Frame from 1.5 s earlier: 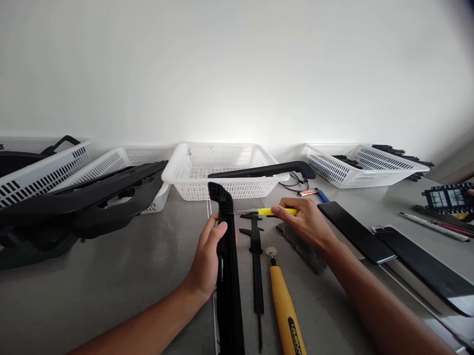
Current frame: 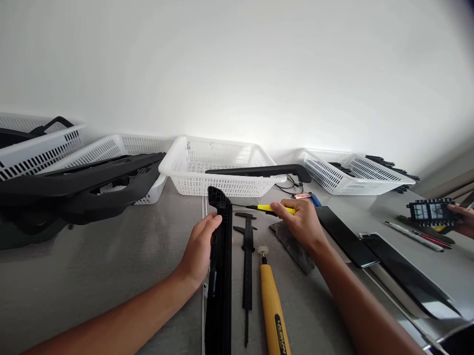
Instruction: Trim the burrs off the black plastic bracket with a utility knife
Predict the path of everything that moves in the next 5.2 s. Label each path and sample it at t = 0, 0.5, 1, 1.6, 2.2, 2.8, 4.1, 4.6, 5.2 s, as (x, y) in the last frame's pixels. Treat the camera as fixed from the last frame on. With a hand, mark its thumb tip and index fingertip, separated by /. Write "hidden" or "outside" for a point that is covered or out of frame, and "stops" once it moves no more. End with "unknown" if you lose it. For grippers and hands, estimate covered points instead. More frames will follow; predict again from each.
long black plastic bracket: (220, 272) (220, 272) (218, 272) (222, 273) (226, 273) (225, 267) (231, 273) (234, 272) (236, 278)
yellow and black utility knife: (267, 208) (264, 216) (249, 232) (247, 230) (255, 224) (250, 212) (262, 218) stops
left hand: (224, 215)/(224, 230) (220, 213)/(225, 229) (209, 205)/(222, 220) (209, 215)/(215, 224) (217, 217)/(218, 224) (220, 213)/(227, 212) (245, 226)/(245, 223) (247, 231)/(246, 220) (250, 232)/(248, 221)
right hand: (269, 204)/(288, 221) (265, 210)/(288, 224) (239, 244)/(255, 244) (243, 236)/(233, 226) (255, 228)/(243, 224) (252, 219)/(242, 201) (251, 220)/(260, 230) (253, 219)/(260, 228) (254, 216)/(257, 223)

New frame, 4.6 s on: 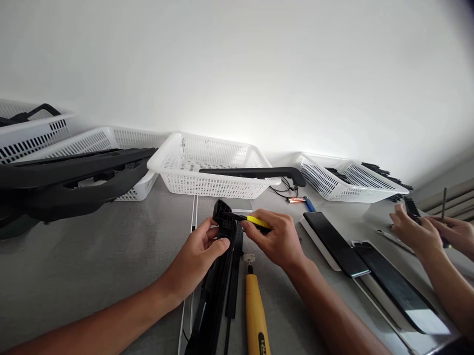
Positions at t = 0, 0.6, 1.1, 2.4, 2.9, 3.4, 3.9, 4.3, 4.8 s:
long black plastic bracket: (217, 280) (218, 286) (218, 284) (210, 284) (209, 282) (213, 286) (212, 286) (207, 285) (205, 284)
yellow and black utility knife: (256, 221) (255, 220) (254, 218) (253, 221) (253, 222) (253, 221) (252, 214) (242, 210) (242, 219)
left hand: (234, 236)/(234, 223) (237, 237)/(237, 225) (237, 237)/(236, 227) (228, 230)/(228, 223) (228, 229)/(228, 221) (233, 233)/(234, 222) (232, 236)/(222, 210) (223, 226)/(205, 199) (219, 223)/(203, 200)
right hand: (242, 222)/(249, 233) (243, 220)/(247, 228) (243, 218)/(248, 227) (242, 222)/(250, 232) (242, 223)/(248, 233) (242, 221)/(248, 228) (249, 218)/(244, 220) (241, 222)/(232, 208) (235, 223)/(241, 230)

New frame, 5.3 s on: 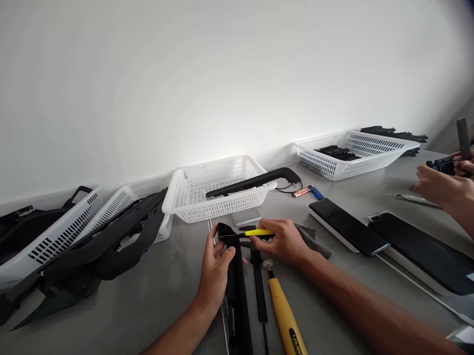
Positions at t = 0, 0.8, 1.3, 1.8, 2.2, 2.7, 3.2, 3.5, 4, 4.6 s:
long black plastic bracket: (236, 291) (234, 291) (232, 292) (231, 290) (232, 290) (229, 287) (229, 289) (230, 276) stops
yellow and black utility knife: (256, 233) (259, 228) (260, 229) (260, 227) (258, 230) (259, 228) (259, 232) (259, 223) stops
left hand: (236, 243)/(219, 224) (232, 242)/(217, 224) (229, 242)/(219, 228) (229, 241)/(220, 227) (229, 240)/(221, 229) (223, 245)/(222, 238) (224, 246)/(222, 243) (226, 240)/(233, 238) (220, 237)/(235, 237) (221, 238)/(237, 238)
right hand: (253, 234)/(264, 237) (255, 230)/(270, 234) (256, 233)/(269, 235) (256, 228)/(271, 234) (253, 234)/(266, 238) (256, 231)/(270, 234) (257, 236)/(270, 237) (256, 225)/(269, 230) stops

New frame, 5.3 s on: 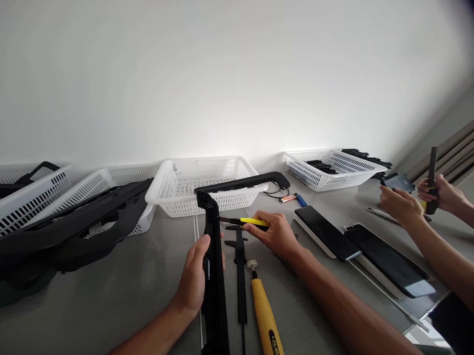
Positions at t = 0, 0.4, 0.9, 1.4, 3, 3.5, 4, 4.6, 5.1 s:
yellow and black utility knife: (250, 222) (248, 230) (250, 221) (249, 221) (233, 233) (236, 231) (239, 226) (243, 226) (244, 226)
right hand: (243, 224)/(256, 231) (244, 234)/(259, 238) (250, 225)/(257, 231) (252, 225)/(257, 230) (233, 237)/(221, 218) (236, 235)/(225, 217) (239, 232)/(229, 217) (241, 228)/(234, 222) (242, 229)/(237, 226)

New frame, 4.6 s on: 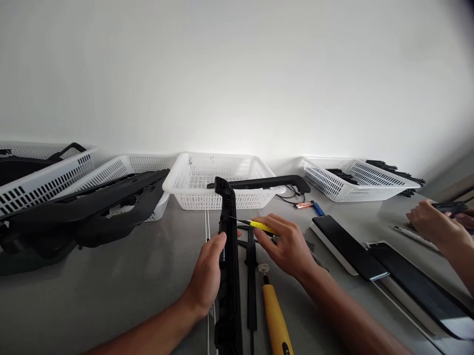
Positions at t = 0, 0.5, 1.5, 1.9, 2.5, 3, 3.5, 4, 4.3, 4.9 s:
long black plastic bracket: (230, 266) (231, 268) (232, 264) (234, 265) (232, 256) (231, 248) (232, 246) (232, 245) (235, 243) (231, 261)
yellow and black utility knife: (259, 226) (260, 226) (270, 213) (264, 234) (259, 237) (252, 237) (249, 243) (256, 232) (263, 220) (260, 228)
left hand: (226, 230)/(237, 238) (233, 232)/(242, 236) (242, 242)/(245, 238) (235, 232)/(234, 219) (230, 240)/(222, 220) (226, 232)/(220, 216) (229, 233)/(220, 216) (229, 234)/(229, 226) (238, 234)/(242, 242) (237, 234)/(237, 246)
right hand: (257, 228)/(249, 221) (259, 229)/(252, 225) (266, 219)/(260, 216) (259, 229)/(261, 237) (254, 233)/(257, 240) (250, 236)/(244, 233) (247, 241)/(239, 241) (253, 230)/(250, 241) (258, 218)/(251, 219) (258, 228)/(250, 228)

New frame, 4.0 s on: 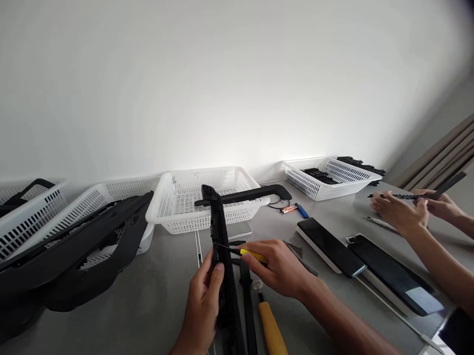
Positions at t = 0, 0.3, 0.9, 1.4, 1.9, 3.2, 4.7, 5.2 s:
long black plastic bracket: (226, 270) (228, 270) (226, 291) (232, 293) (236, 294) (224, 285) (221, 268) (221, 263)
yellow and black utility knife: (247, 253) (253, 239) (250, 247) (258, 266) (260, 261) (260, 259) (254, 263) (257, 270)
left hand: (221, 261)/(221, 249) (229, 261)/(236, 265) (227, 262)/(231, 271) (230, 267)/(236, 265) (246, 279)/(233, 301) (220, 272)/(231, 274) (213, 266)/(213, 249) (216, 265)/(217, 249)
right hand: (243, 254)/(243, 263) (248, 238)/(241, 238) (249, 249)/(242, 248) (255, 267)/(248, 264) (259, 262)/(260, 269) (257, 258)/(253, 256) (253, 260)/(253, 273) (255, 265)/(251, 270)

